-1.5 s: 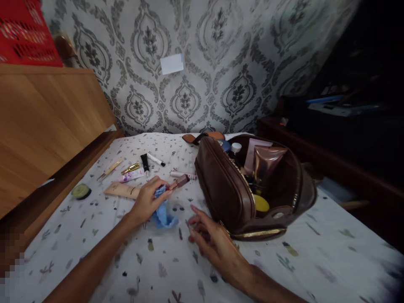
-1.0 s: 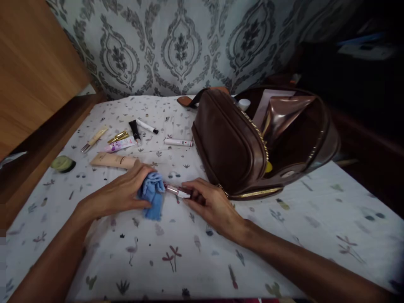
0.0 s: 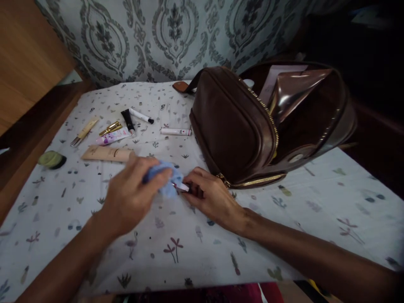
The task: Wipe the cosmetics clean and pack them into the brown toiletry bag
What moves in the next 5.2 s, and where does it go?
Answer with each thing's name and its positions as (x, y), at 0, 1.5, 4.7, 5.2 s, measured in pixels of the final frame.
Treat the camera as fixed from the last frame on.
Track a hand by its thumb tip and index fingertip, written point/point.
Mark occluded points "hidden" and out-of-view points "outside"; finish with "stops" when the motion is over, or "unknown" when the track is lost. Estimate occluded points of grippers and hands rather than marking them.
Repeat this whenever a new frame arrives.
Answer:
blue cloth: (166, 178) (175, 191) (179, 197) (167, 129)
left hand: (149, 177)/(168, 170) (160, 190)/(181, 182) (179, 194)/(181, 197) (165, 128)/(168, 124)
right hand: (185, 192)/(181, 189) (181, 182)/(178, 178) (295, 169)/(291, 180) (175, 195)/(177, 200)

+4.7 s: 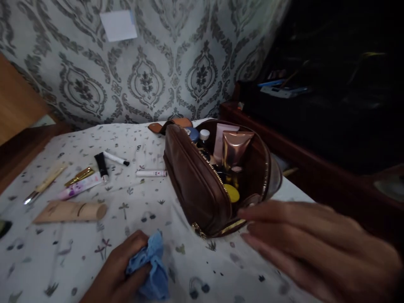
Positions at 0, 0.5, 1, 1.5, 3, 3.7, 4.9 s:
blue cloth: (150, 266) (138, 178) (147, 183) (125, 243) (125, 258) (121, 261) (125, 253)
white cosmetic stick with red print: (151, 173) (151, 173) (149, 177) (150, 237) (149, 245) (147, 250) (148, 266)
left hand: (149, 263)/(153, 265) (135, 178)/(140, 172) (142, 182)/(144, 178) (121, 233)/(135, 217) (133, 255)/(131, 250) (130, 258)/(129, 257) (121, 232)/(131, 222)
right hand: (236, 248)/(237, 257) (146, 264)/(149, 270) (157, 247)/(150, 236) (156, 240)/(152, 232) (154, 247)/(160, 246) (155, 257)/(153, 251) (143, 278)/(159, 281)

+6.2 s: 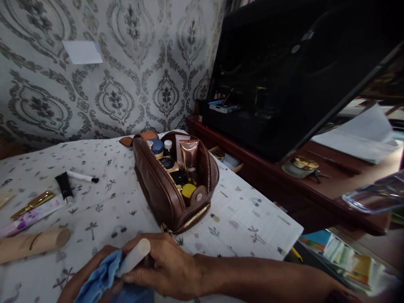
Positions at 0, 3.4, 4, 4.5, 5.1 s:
blue cloth: hidden hidden hidden (108, 281) (79, 259)
white cosmetic stick with red print: (132, 259) (200, 183) (201, 176) stops
right hand: (119, 287)/(121, 270) (201, 165)/(203, 173) (193, 171)/(212, 183) (160, 258)/(175, 272) (106, 285)/(127, 287)

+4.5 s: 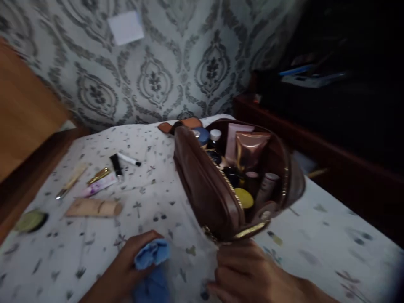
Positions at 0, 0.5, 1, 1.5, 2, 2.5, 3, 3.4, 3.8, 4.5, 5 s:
blue cloth: (151, 266) (128, 238) (90, 211) (101, 209) (97, 190) (95, 191) (137, 262) (128, 250) (126, 251) (122, 255) (123, 260)
gold mascara tube: (98, 176) (98, 176) (98, 176) (98, 176) (100, 174) (101, 174) (154, 240) (156, 238) (154, 244) (153, 248) (154, 252)
large beige tube: (94, 208) (94, 208) (103, 207) (141, 199) (138, 203) stops
left hand: (159, 260)/(161, 251) (125, 226)/(131, 219) (77, 204)/(78, 201) (89, 196)/(91, 188) (99, 179)/(94, 176) (96, 188)/(95, 182) (138, 256)/(143, 238) (134, 251)/(139, 232) (133, 246)/(129, 254) (133, 247)/(140, 235) (134, 255)/(141, 235)
right hand: (207, 275)/(223, 294) (150, 270)/(169, 281) (152, 272)/(171, 284) (152, 276)/(170, 285) (153, 277)/(170, 287) (150, 273)/(164, 276) (157, 254)/(157, 240) (159, 253)/(158, 236) (157, 262)/(157, 238) (157, 260)/(159, 243) (159, 254)/(165, 260)

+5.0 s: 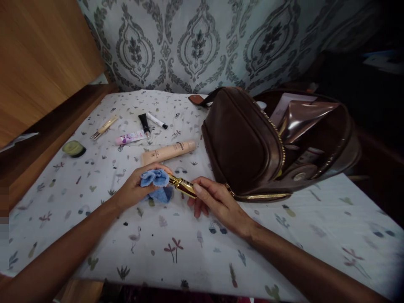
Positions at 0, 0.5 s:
blue cloth: (157, 184) (172, 200)
left hand: (168, 182)/(171, 173) (186, 193)/(192, 185)
right hand: (191, 186)/(190, 196) (180, 199)/(182, 197)

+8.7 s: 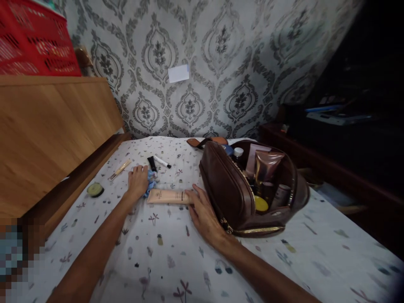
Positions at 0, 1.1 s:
blue cloth: (150, 182) (169, 227)
left hand: (144, 179)/(148, 172) (177, 199)/(174, 202)
right hand: (193, 205)/(184, 192) (174, 215)/(172, 202)

